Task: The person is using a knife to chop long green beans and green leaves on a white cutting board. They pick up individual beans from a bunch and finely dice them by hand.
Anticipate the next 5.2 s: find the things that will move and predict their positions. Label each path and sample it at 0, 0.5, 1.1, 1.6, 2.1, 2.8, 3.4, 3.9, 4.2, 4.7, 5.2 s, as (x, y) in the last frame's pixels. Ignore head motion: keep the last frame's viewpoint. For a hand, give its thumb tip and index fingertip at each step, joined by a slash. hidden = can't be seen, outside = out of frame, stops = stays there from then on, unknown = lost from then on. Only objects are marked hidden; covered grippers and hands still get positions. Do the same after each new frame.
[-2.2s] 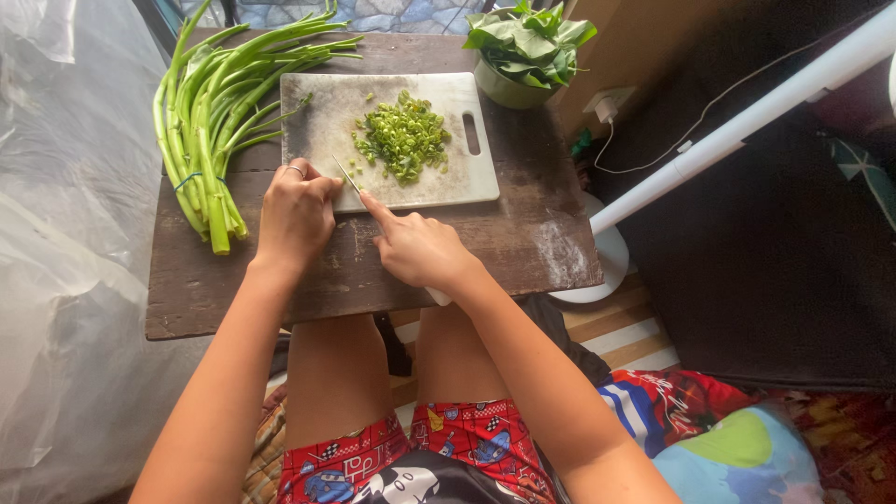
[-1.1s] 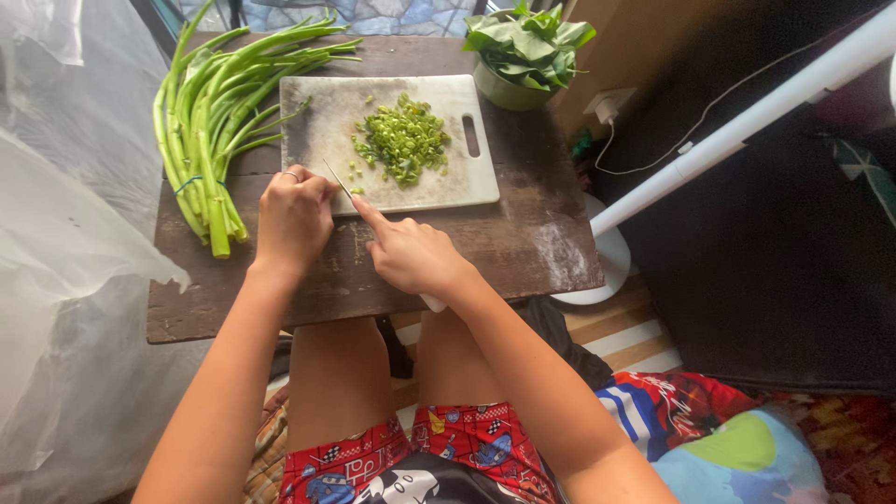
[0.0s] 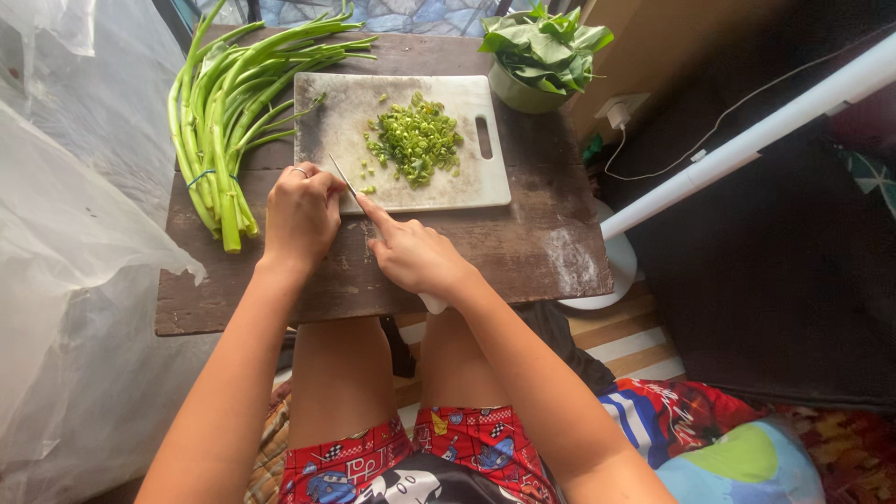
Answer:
small knife with white handle: (367, 206) (372, 208) (374, 203) (385, 213) (374, 208) (380, 213) (363, 198) (370, 208) (368, 209) (367, 211) (370, 200)
left hand: (334, 187)/(338, 187) (333, 195)/(338, 176) (341, 185)/(340, 164) (345, 186)/(339, 166) (343, 186)/(334, 168) (347, 185)/(336, 171) (339, 186)/(333, 168) (340, 187)/(329, 164) (340, 186)/(332, 166) stops
right hand: (373, 245)/(361, 190) (387, 249)/(367, 196) (378, 239)/(367, 193) (394, 249)/(381, 202) (379, 243)/(367, 194) (388, 250)/(378, 202) (364, 229)/(355, 180) (375, 245)/(363, 196) (376, 248)/(363, 197) (373, 248)/(361, 197) (376, 240)/(365, 190)

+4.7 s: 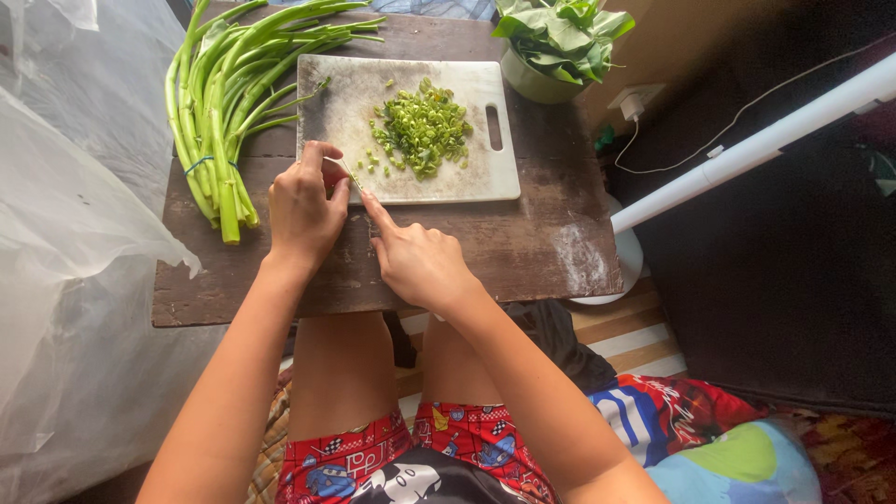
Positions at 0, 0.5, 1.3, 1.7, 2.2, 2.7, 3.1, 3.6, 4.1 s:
small knife with white handle: (371, 204) (374, 194) (368, 186) (375, 199) (375, 203) (373, 182) (374, 205) (371, 201) (364, 199)
right hand: (377, 243)/(365, 190) (379, 235)/(369, 182) (366, 218)/(359, 167) (379, 236)/(370, 186) (377, 240)/(370, 189) (370, 215)/(365, 164) (380, 242)/(371, 193) (376, 239)/(365, 189) (368, 238)/(358, 186)

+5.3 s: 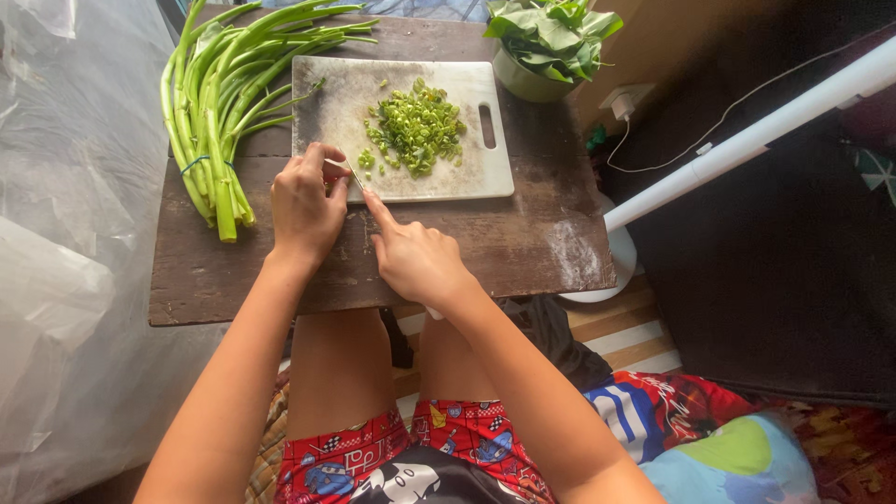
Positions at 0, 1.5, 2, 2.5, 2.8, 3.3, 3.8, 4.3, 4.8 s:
small knife with white handle: (372, 200) (373, 200) (370, 201) (356, 183) (373, 194) (366, 199) (368, 202) (376, 191) (362, 194)
right hand: (377, 242)/(368, 190) (376, 238)/(369, 187) (374, 238)/(365, 185) (358, 216)/(352, 166) (374, 232)/(370, 181) (365, 232)/(358, 182) (374, 239)/(365, 190) (376, 225)/(371, 175) (365, 230)/(358, 179)

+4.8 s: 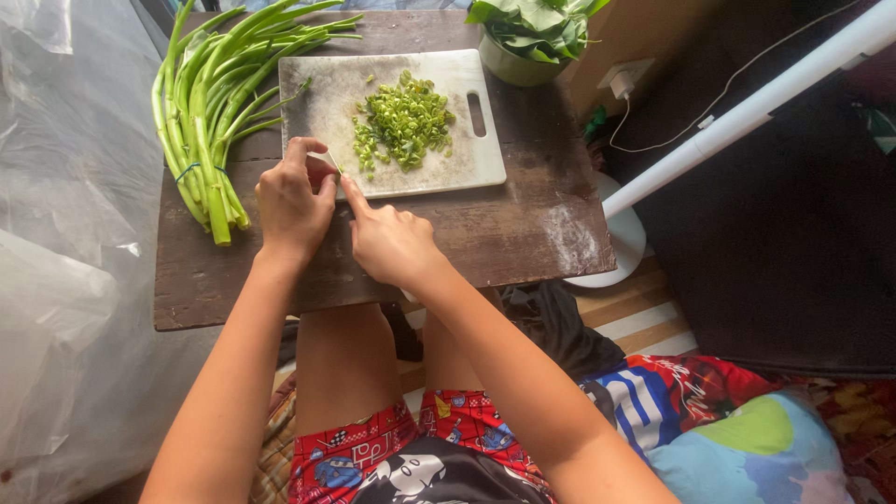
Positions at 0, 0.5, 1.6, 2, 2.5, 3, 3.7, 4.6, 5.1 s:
small knife with white handle: (351, 190) (372, 182) (358, 203) (352, 196) (348, 185) (355, 203) (355, 205) (351, 199) (347, 199)
left hand: (330, 175)/(321, 150) (332, 175)/(321, 155) (328, 177)/(316, 155) (327, 178)/(313, 143) (325, 175)/(308, 145) (321, 179)/(304, 143) (326, 177)/(304, 152) stops
right hand: (356, 226)/(347, 177) (372, 215)/(365, 167) (366, 243)/(353, 193) (354, 231)/(344, 181) (348, 216)/(341, 168) (357, 238)/(347, 188) (360, 240)/(353, 191) (349, 228)/(342, 180) (355, 233)/(343, 185)

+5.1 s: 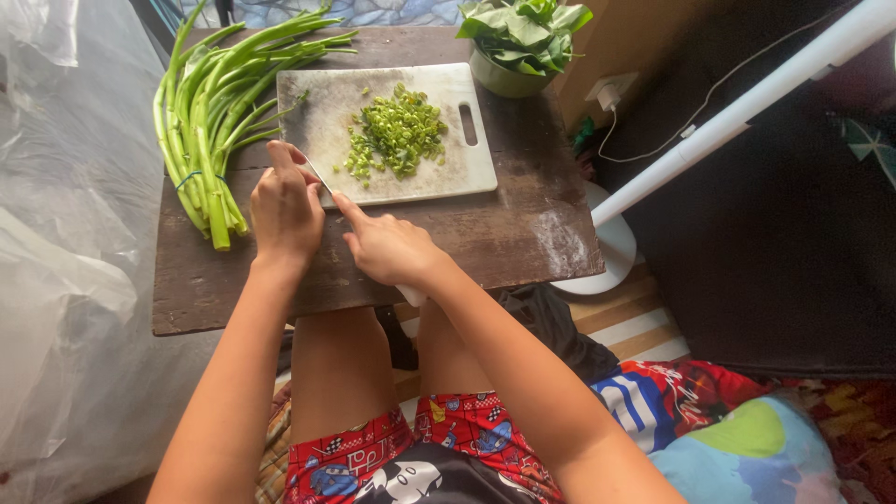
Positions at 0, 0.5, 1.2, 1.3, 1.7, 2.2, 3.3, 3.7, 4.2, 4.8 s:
small knife with white handle: (343, 204) (363, 182) (406, 177) (413, 179) (440, 171) (404, 180) (368, 191) (378, 191) (395, 172) (398, 176)
long thick green stalk: (203, 146) (203, 146) (203, 146) (203, 146) (203, 146) (203, 146) (187, 120) (125, 63) (202, 182) (230, 169)
left hand: (314, 182)/(296, 159) (311, 174)/(288, 158) (329, 181)/(359, 136) (352, 181)/(387, 137) (383, 172)/(435, 150) (370, 116)/(368, 117) (228, 149)/(179, 117) (150, 100)/(137, 86) (217, 246)/(193, 226) (304, 119)/(316, 110)
right hand: (350, 237)/(338, 191) (362, 216)/(356, 166) (406, 196)/(405, 151) (409, 196)/(405, 151) (452, 210)/(437, 157) (403, 219)/(396, 162) (367, 212)/(365, 168) (374, 208)/(374, 165) (400, 205)/(390, 158) (402, 210)/(395, 164)

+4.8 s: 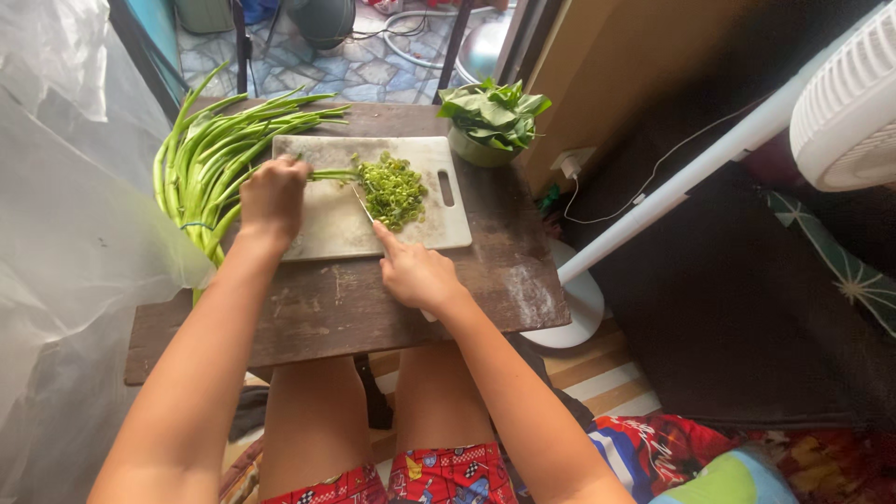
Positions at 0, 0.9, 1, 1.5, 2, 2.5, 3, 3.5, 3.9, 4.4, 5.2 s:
small knife with white handle: (381, 231) (354, 239) (360, 242) (391, 240) (394, 230) (394, 235) (386, 226) (377, 228) (390, 238) (378, 235) (372, 237)
long thick green stalk: (228, 224) (225, 250) (225, 247) (219, 258) (206, 245) stops
left hand: (296, 179)/(308, 172) (288, 193)/(293, 188) (296, 197)/(298, 193) (287, 213)/(310, 212) (294, 227)/(320, 201) (330, 237)/(343, 215) (332, 244)/(337, 209) (339, 254)/(341, 213) (338, 253)/(339, 216) (335, 255)/(336, 215) (330, 256)/(334, 213)
right hand: (384, 262)/(378, 220) (360, 268)/(352, 223) (364, 266)/(358, 222) (398, 272)/(391, 225) (405, 266)/(392, 223) (404, 269)/(389, 225) (399, 261)/(382, 216) (395, 261)/(372, 219) (410, 269)/(384, 227) (397, 268)/(375, 225) (394, 270)/(372, 227)

